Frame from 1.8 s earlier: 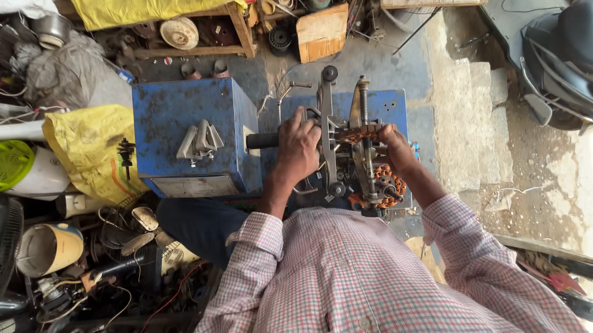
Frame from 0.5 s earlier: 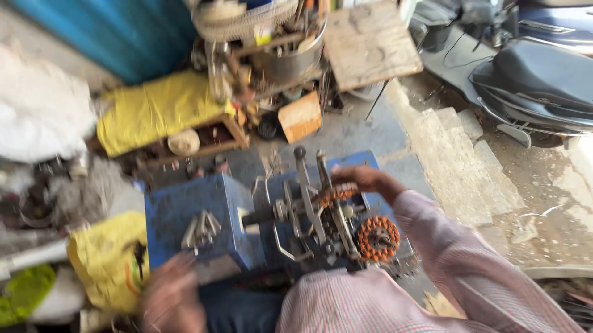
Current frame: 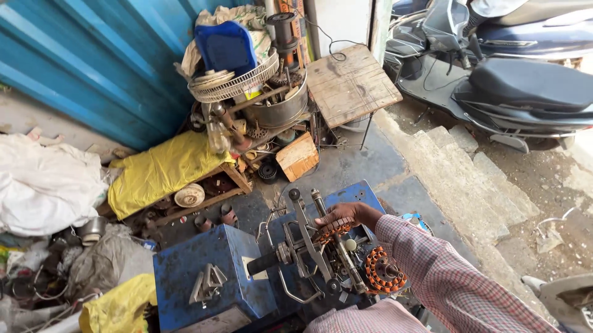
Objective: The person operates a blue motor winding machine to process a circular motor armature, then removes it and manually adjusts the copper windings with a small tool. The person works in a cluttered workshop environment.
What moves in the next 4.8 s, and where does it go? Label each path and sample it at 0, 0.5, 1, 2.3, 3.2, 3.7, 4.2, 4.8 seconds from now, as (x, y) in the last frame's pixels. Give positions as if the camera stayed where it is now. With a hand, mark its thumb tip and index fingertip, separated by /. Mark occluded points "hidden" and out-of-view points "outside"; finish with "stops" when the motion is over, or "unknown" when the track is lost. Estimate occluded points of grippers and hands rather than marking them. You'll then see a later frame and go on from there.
left hand: (199, 246)/(188, 234) (262, 279)/(255, 264) (300, 266)/(272, 252) (311, 290)/(309, 281) (317, 289)/(315, 286) (311, 316)/(307, 305) (287, 321)/(290, 316) (290, 319)/(293, 311)

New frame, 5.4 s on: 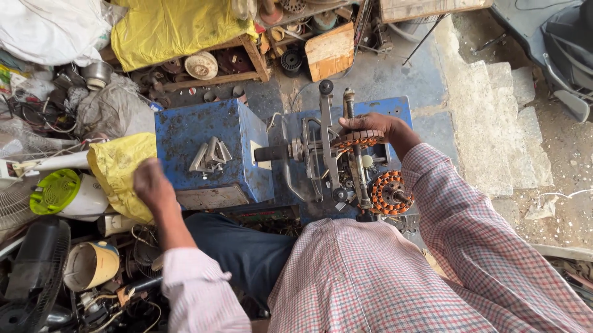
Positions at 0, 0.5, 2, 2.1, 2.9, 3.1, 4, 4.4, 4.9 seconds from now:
left hand: (149, 164)/(150, 164) (162, 150)/(156, 154) (162, 151)/(157, 154) (163, 150)/(158, 155) (161, 147)/(150, 144) stops

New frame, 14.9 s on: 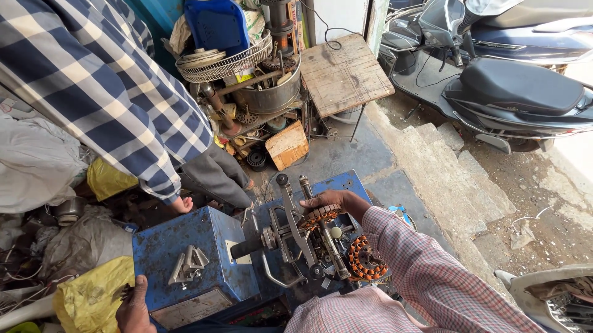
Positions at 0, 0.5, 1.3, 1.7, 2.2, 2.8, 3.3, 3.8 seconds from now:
copper-wound motor armature on shaft: (319, 216) (318, 215) (335, 212) (331, 225) (331, 227) (330, 223) (328, 222) (332, 226)
right hand: (301, 202)/(305, 216) (307, 191)/(307, 207) (329, 224)/(328, 205) (326, 224)/(325, 213) (324, 236)/(318, 222) (328, 233)/(320, 215) (331, 230)/(323, 217) (326, 235)/(317, 225)

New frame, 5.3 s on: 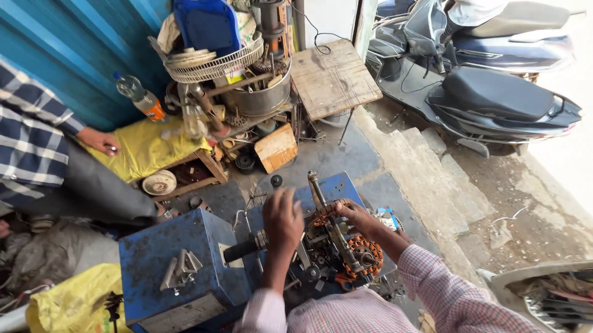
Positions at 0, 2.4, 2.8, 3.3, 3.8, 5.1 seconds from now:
copper-wound motor armature on shaft: (329, 216) (313, 214) (313, 216) (318, 222) stops
left hand: (301, 203)/(295, 188) (203, 331)/(185, 332) (260, 306)/(243, 281) (274, 308)/(277, 306) (268, 304)/(271, 302) (257, 313)/(257, 299)
right hand: (342, 204)/(336, 203) (295, 202)/(299, 217) (294, 205)/(296, 221) (298, 209)/(300, 224) stops

